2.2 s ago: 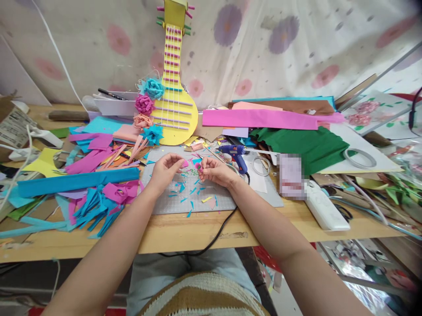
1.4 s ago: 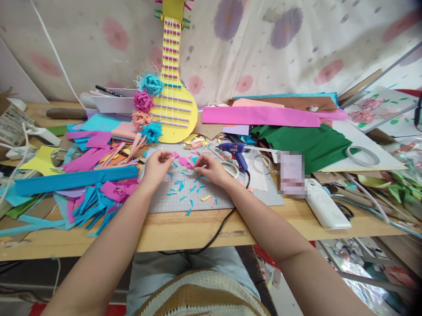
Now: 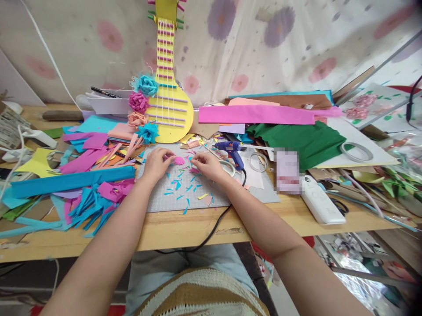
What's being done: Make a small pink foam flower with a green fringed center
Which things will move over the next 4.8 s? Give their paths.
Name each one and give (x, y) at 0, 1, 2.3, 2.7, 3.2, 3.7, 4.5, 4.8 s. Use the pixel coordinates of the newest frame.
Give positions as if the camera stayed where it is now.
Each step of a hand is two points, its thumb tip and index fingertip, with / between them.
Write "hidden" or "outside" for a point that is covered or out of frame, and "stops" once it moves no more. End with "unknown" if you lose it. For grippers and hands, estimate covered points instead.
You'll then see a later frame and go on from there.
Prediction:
blue hot glue gun: (231, 149) (231, 149) (231, 149) (231, 149) (231, 148) (224, 147) (210, 159) (210, 159)
left hand: (175, 157)/(175, 156) (176, 162)/(175, 159) (176, 156)/(174, 155) (178, 158)/(176, 158) (179, 160)/(178, 159) (180, 159)/(177, 159) (182, 162)/(182, 161) (183, 162)/(182, 160)
right hand: (191, 162)/(192, 164) (193, 160)/(194, 161) (181, 158)/(182, 159) (191, 161)/(193, 161) (229, 156)/(237, 154) (217, 156)/(217, 156) (204, 166)/(204, 162) (204, 165)/(204, 162)

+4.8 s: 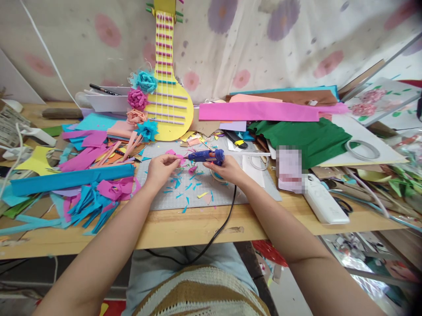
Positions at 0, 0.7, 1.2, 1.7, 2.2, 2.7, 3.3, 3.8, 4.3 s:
blue hot glue gun: (210, 157) (208, 160) (236, 139) (234, 146) stops
small pink foam flower bud: (193, 170) (193, 170) (193, 170) (193, 170) (193, 170) (196, 165) (194, 160) (192, 163) (191, 163)
left hand: (182, 160)/(181, 159) (181, 159)/(181, 158) (179, 156)/(176, 156) (177, 156)/(174, 156) (177, 156)/(175, 156) (179, 157)/(177, 157) (189, 164)/(187, 165) stops
right hand: (204, 164)/(203, 160) (203, 167)/(201, 162) (227, 146)/(228, 152) (229, 153)/(237, 153) (199, 169)/(195, 166) (198, 166)/(196, 167) (197, 160)/(199, 161) (192, 161)/(195, 163) (192, 162)/(195, 163)

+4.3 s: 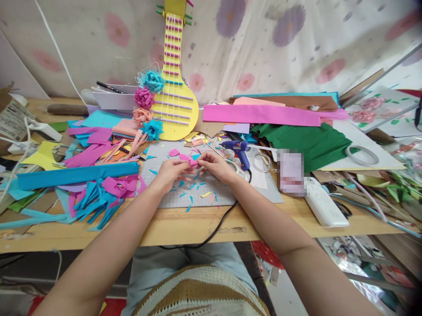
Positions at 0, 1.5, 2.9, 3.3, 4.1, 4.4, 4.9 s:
small pink foam flower bud: (196, 162) (192, 161) (193, 166) (190, 164) (169, 155) (168, 153) (173, 156)
left hand: (194, 163)/(193, 165) (196, 165)/(192, 160) (196, 166)/(195, 163) (197, 167)/(196, 162) (173, 158)/(174, 156) (177, 158)/(175, 156) (177, 159)/(180, 155)
right hand: (197, 162)/(199, 162) (197, 161)/(202, 160) (198, 164)/(201, 162) (197, 165)/(200, 162) (202, 161)/(203, 160) (192, 160)/(192, 161) (188, 159)/(188, 160)

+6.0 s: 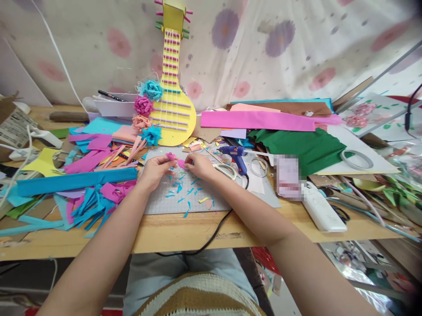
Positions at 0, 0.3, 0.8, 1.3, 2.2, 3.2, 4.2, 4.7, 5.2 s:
blue hot glue gun: (235, 154) (235, 154) (235, 154) (235, 154) (235, 154) (234, 153) (206, 163) stops
small pink foam flower bud: (169, 156) (169, 154) (172, 152) (171, 153) (180, 162) (173, 156) stops
left hand: (178, 162)/(177, 160) (178, 160)/(177, 156) (177, 160)/(174, 152) (176, 160)/(172, 153) (187, 166)/(180, 164) (178, 160)/(172, 160) stops
right hand: (185, 165)/(186, 165) (183, 166)/(184, 166) (183, 166)/(185, 166) (185, 159)/(188, 162) (187, 168)/(192, 163) (235, 165)/(245, 162) (202, 170)/(202, 165) stops

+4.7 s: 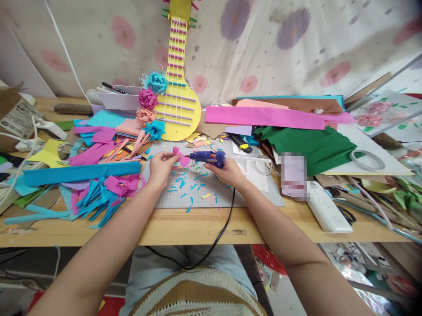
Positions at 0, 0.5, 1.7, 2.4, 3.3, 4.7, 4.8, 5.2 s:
blue hot glue gun: (210, 158) (209, 160) (237, 147) stops
small pink foam flower bud: (176, 152) (175, 152) (175, 150) (187, 158) stops
pink foam petal: (184, 161) (184, 161) (185, 160) (192, 165) (189, 161) stops
left hand: (181, 155)/(174, 155) (180, 155)/(174, 155) (181, 154)/(175, 154) (194, 163)/(186, 161) (194, 162)/(193, 158) stops
right hand: (205, 165)/(206, 163) (205, 167)/(205, 164) (231, 152)/(236, 156) (201, 163)/(203, 156) (200, 155)/(203, 156) (191, 157)/(193, 158) stops

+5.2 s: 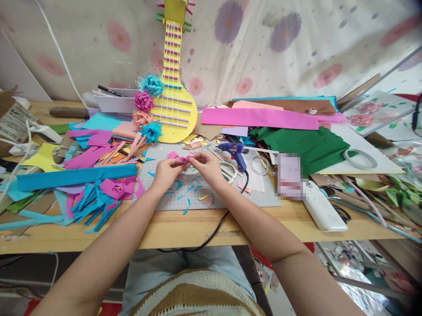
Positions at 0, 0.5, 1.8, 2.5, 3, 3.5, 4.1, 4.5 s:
small pink foam flower bud: (183, 161) (183, 161) (180, 157) (192, 156) (190, 159) (190, 162) (191, 163) (191, 159)
left hand: (192, 165)/(188, 162) (192, 166)/(188, 163) (187, 161)/(180, 166) (183, 159)/(182, 158) (188, 163)/(182, 163) (191, 166)/(186, 166) (190, 165)/(185, 166) (196, 170)/(190, 166)
right hand: (188, 159)/(190, 161) (188, 159)/(190, 162) (188, 162)/(189, 160) (193, 161)/(195, 158) (192, 168)/(191, 162) (192, 166)/(193, 162) (192, 167)/(193, 163) (194, 162)/(196, 156)

